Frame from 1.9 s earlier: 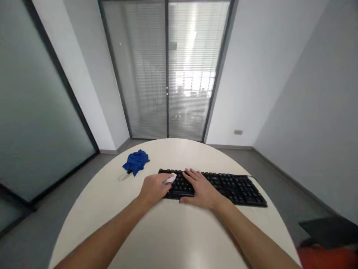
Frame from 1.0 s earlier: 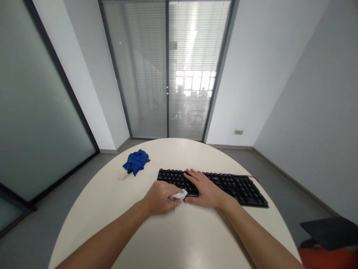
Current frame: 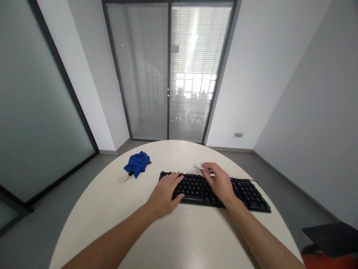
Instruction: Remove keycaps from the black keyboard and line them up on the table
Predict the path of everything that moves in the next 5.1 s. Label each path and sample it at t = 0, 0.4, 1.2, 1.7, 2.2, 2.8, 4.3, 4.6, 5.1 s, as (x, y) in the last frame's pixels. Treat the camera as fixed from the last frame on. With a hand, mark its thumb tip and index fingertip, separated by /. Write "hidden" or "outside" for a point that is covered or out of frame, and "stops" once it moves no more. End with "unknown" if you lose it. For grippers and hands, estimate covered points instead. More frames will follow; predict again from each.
crumpled white wipe: (200, 167) (229, 161) (226, 164) stops
blue cloth: (138, 164) (138, 164) (138, 164) (138, 160) (132, 160) (126, 162) (122, 162) stops
black wire keycap puller: (130, 174) (130, 174) (130, 174) (130, 174) (130, 174) (130, 174) hidden (128, 170) (118, 166)
left hand: (182, 194)/(184, 177) (178, 191)/(179, 177) (153, 170)/(153, 165) (136, 169)/(134, 169) (123, 166)/(121, 166) (116, 166)/(113, 164) (134, 171)/(132, 172) (131, 170)/(129, 172) (122, 164)/(121, 165)
right hand: (204, 170)/(202, 167) (232, 162)/(234, 159) (228, 162)/(239, 158) (211, 172)/(216, 161) (203, 182)/(203, 175) stops

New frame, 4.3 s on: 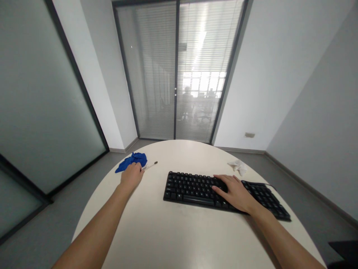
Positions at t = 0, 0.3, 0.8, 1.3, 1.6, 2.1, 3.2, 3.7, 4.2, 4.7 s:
black wire keycap puller: hidden (137, 169) (128, 165) (134, 166) (155, 162) (167, 169) (179, 166) (170, 164) (166, 165) (167, 165)
left hand: (143, 170)/(141, 171) (140, 169)/(138, 170) (132, 163)/(131, 164) (135, 166)/(134, 169) (156, 164)/(156, 164) (171, 164)/(171, 167) (171, 165)/(170, 161) (168, 162)/(168, 162) (168, 163)/(168, 163) (171, 168)/(171, 168)
right hand: (214, 187)/(213, 177) (214, 187)/(213, 177) (214, 187)/(213, 177) (213, 190)/(212, 178) (213, 188)/(212, 178) (213, 185)/(209, 174) (182, 169)/(179, 161) (177, 174)/(175, 171) (177, 175)/(173, 174) (177, 175)/(171, 174)

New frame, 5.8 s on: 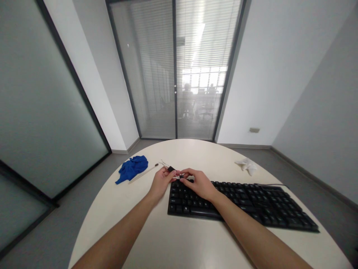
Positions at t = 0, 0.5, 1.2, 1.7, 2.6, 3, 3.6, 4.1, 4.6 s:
black wire keycap puller: (171, 170) (173, 172) (173, 171) (152, 166) (159, 168) (158, 169) (158, 169) (160, 166) (176, 173)
black keycap: (181, 176) (181, 176) (184, 170) (186, 171) (177, 169) (166, 163) stops
left hand: (177, 170)/(175, 170) (179, 174)/(179, 173) (177, 173)/(178, 173) (154, 167)/(152, 170) (161, 170)/(159, 171) (160, 169)/(159, 171) (160, 169)/(159, 172) (162, 168)/(162, 171) (178, 174)/(180, 178)
right hand: (182, 180)/(179, 173) (182, 179)/(180, 175) (186, 172)/(184, 169) (187, 172)/(185, 169) (180, 170)/(178, 167) (168, 163)/(167, 161) (167, 161)/(166, 158) (174, 165)/(174, 159) (192, 188)/(188, 180)

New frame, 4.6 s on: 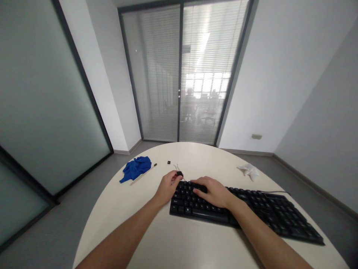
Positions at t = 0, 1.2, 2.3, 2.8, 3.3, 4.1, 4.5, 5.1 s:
black wire keycap puller: (179, 174) (182, 174) (184, 178) (185, 179) (182, 177) (185, 178) (175, 172) (174, 174)
left hand: (182, 176)/(183, 179) (185, 176)/(183, 180) (188, 180)/(188, 182) (190, 182)/(189, 184) (188, 179)/(186, 181) (189, 180)/(188, 184) (179, 173)/(178, 175) (179, 175)/(178, 177)
right hand: (195, 189)/(191, 182) (194, 192)/(186, 182) (193, 190)/(189, 184) (193, 192)/(190, 184) (194, 189)/(189, 185) (193, 192)/(189, 188) (194, 183)/(193, 181) (196, 181)/(193, 177)

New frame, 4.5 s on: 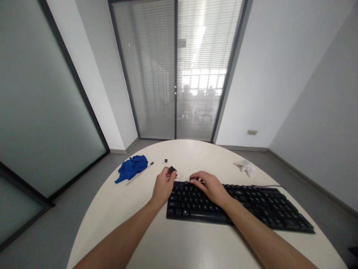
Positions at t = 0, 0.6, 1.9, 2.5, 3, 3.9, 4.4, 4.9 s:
black wire keycap puller: (172, 170) (171, 173) (166, 173) (167, 173) (169, 170) (191, 168) (188, 172) (189, 172)
black keycap: (191, 179) (192, 178) (171, 160) stops
left hand: (176, 172)/(175, 174) (176, 174)/(175, 176) (170, 174)/(170, 175) (170, 173)/(170, 176) (171, 172)/(171, 175) (181, 181)/(183, 178) (182, 183)/(185, 181) (183, 183)/(186, 181)
right hand: (191, 182)/(190, 179) (194, 180)/(190, 176) (172, 163)/(171, 161) (171, 163)/(170, 161) (172, 158)/(172, 157) (189, 171)/(190, 168) (186, 177)/(187, 176) (187, 175)/(187, 180)

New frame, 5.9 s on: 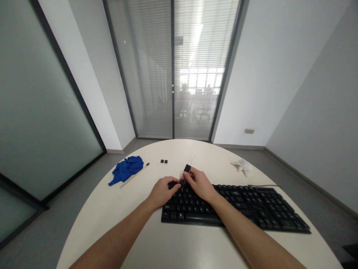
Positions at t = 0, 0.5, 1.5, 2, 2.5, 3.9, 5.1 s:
black wire keycap puller: (187, 169) (187, 170) (187, 170) (189, 168) (201, 169) stops
black keycap: hidden hidden hidden (180, 180) (170, 171) (169, 162) (168, 161)
left hand: (180, 185)/(181, 183) (179, 182)/(180, 180) (181, 186)/(184, 183) (179, 183)/(180, 179) (169, 173)/(169, 171) (169, 163)/(169, 161) (168, 163)/(168, 160)
right hand: (184, 172)/(185, 177) (182, 175)/(180, 176) (183, 174)/(185, 177) (186, 171)/(184, 171) (198, 171)/(198, 174) (197, 174)/(198, 178) (197, 172)/(195, 173)

